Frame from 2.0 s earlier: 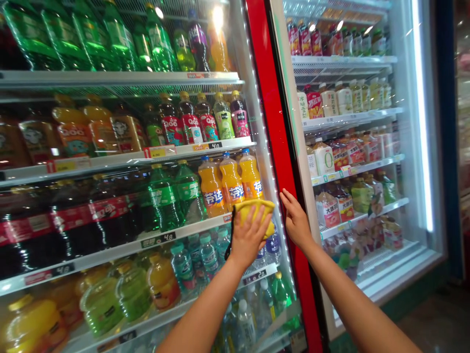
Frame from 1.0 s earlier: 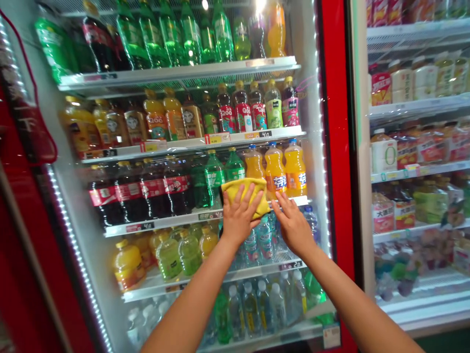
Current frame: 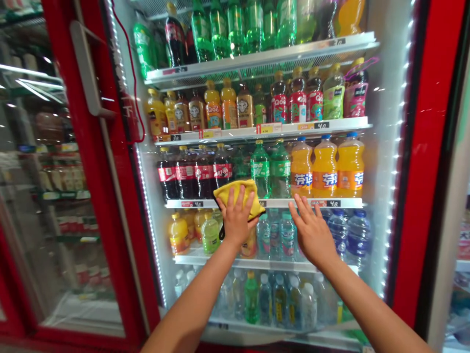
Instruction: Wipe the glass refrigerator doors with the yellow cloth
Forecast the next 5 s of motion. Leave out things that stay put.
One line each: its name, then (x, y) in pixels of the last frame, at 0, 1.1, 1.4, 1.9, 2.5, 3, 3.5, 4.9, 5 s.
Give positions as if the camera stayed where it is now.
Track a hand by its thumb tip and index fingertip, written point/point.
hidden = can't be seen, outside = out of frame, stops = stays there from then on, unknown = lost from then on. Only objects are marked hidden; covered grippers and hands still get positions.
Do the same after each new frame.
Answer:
yellow cloth: (239, 199) (222, 208) (198, 214) (190, 214) (161, 211) (145, 208) (160, 189) (191, 162) (211, 167)
left hand: (260, 218)/(256, 194) (233, 230)/(237, 208) (216, 228)/(214, 205) (204, 229)/(203, 206) (180, 227)/(175, 205) (166, 219)/(154, 201) (178, 200)/(171, 180) (213, 173)/(204, 152) (229, 184)/(225, 161)
right hand: (304, 224)/(288, 201) (252, 219)/(239, 209) (241, 219)/(228, 210) (227, 221)/(214, 212) (210, 225)/(198, 216) (210, 225)/(199, 216) (214, 223)/(201, 218) (254, 191)/(242, 183) (256, 192)/(243, 184)

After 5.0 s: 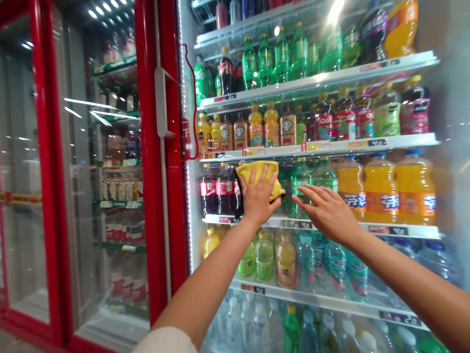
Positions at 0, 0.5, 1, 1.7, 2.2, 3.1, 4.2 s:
yellow cloth: (259, 180) (269, 173) (282, 176) (295, 170) (321, 214) (331, 165) (404, 212)
left hand: (277, 198)/(274, 174) (291, 187)/(288, 164) (301, 193)/(302, 168) (317, 188)/(316, 162) (333, 242)/(349, 215) (355, 187)/(359, 156) (411, 245)/(452, 222)
right hand: (308, 208)/(294, 199) (340, 210)/(319, 200) (352, 218)/(328, 207) (388, 215)/(360, 203) (394, 219)/(365, 204) (452, 223)/(417, 206) outside/(463, 211)

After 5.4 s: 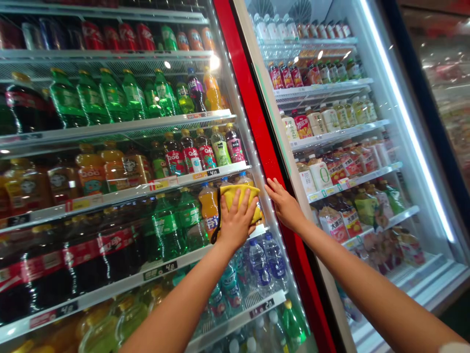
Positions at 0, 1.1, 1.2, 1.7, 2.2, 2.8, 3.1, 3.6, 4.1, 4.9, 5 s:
yellow cloth: (239, 204) (191, 204) (201, 221) (161, 224) (109, 224) (62, 248) (96, 242) (58, 267) outside outside outside
left hand: (255, 223)/(258, 197) (217, 218)/(210, 192) (222, 239)/(221, 212) (188, 238)/(181, 211) (143, 230)/(133, 206) (106, 250)/(88, 225) (125, 258)/(122, 227) (90, 285)/(84, 251) (46, 291)/(27, 264) outside outside
right hand: (278, 201)/(261, 186) (247, 204)/(232, 188) (240, 209)/(226, 192) (226, 219)/(207, 199) (197, 223)/(174, 203) (176, 236)/(149, 224) (164, 240)/(147, 227) (111, 256)/(88, 250) (102, 257)/(84, 247) (113, 255)/(76, 249) (113, 255)/(75, 249)

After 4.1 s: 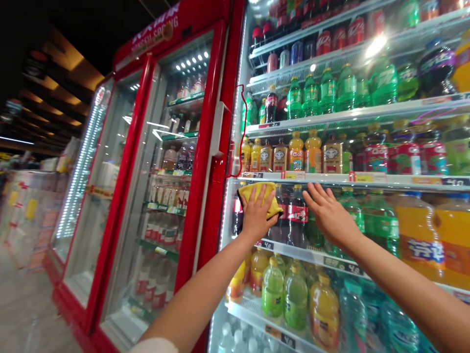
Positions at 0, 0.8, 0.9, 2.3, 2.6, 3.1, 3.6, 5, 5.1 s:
yellow cloth: (259, 200) (232, 176) (227, 181) (241, 204) (225, 176) (243, 191) (270, 193) (363, 150) (401, 157)
left hand: (276, 213)/(275, 191) (246, 185)/(242, 168) (242, 189)/(235, 173) (252, 218)/(255, 199) (239, 182)/(233, 167) (255, 203)/(256, 184) (280, 211)/(287, 190) (396, 168)/(391, 137) (430, 184)/(440, 149)
right hand: (318, 208)/(303, 195) (322, 211)/(302, 194) (322, 211)/(302, 194) (319, 208)/(300, 194) (319, 209)/(300, 194) (319, 208)/(300, 193) (324, 207)/(303, 196) outside/(461, 194) outside

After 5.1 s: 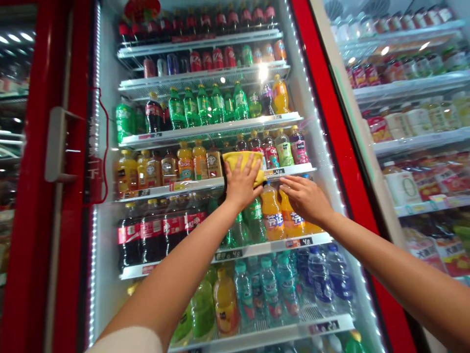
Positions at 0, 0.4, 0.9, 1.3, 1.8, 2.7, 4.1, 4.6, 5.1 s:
yellow cloth: (244, 169) (246, 157) (279, 155) (308, 157) (314, 142) (312, 135) (316, 151) (300, 154) (273, 161)
left hand: (261, 185)/(260, 161) (266, 169)/(262, 146) (294, 174)/(296, 147) (317, 179)/(331, 154) (324, 158)/(331, 137) (326, 150)/(328, 131) (314, 163)/(334, 150) (300, 167)/(316, 151) (276, 174)/(288, 156)
right hand: (289, 192)/(278, 189) (320, 188)/(305, 180) (344, 185)/(326, 176) (345, 187)/(329, 174) (345, 185)/(329, 177) (346, 183)/(331, 176) (348, 189)/(326, 183) (359, 168)/(327, 156) (345, 154)/(314, 141)

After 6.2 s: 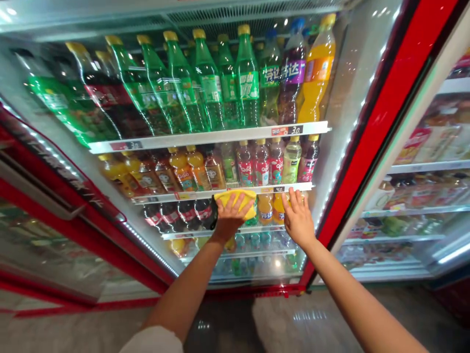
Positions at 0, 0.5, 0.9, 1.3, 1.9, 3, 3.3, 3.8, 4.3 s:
yellow cloth: (236, 205) (222, 211) (204, 207) (189, 207) (165, 216) (127, 221) (121, 229) (96, 215) (114, 205)
left hand: (243, 216)/(253, 201) (226, 221)/(238, 210) (206, 217)/(218, 208) (192, 219)/(203, 210) (172, 226)/(180, 215) (128, 231)/(137, 218) (123, 239)/(130, 224) (121, 222)/(98, 205) (136, 218)/(124, 199)
right hand: (289, 215)/(283, 194) (278, 221)/(278, 197) (249, 221)/(239, 198) (238, 223)/(222, 202) (208, 228)/(187, 207) (162, 228)/(126, 215) (152, 229)/(115, 218) (147, 228)/(108, 215) (159, 218)/(123, 202)

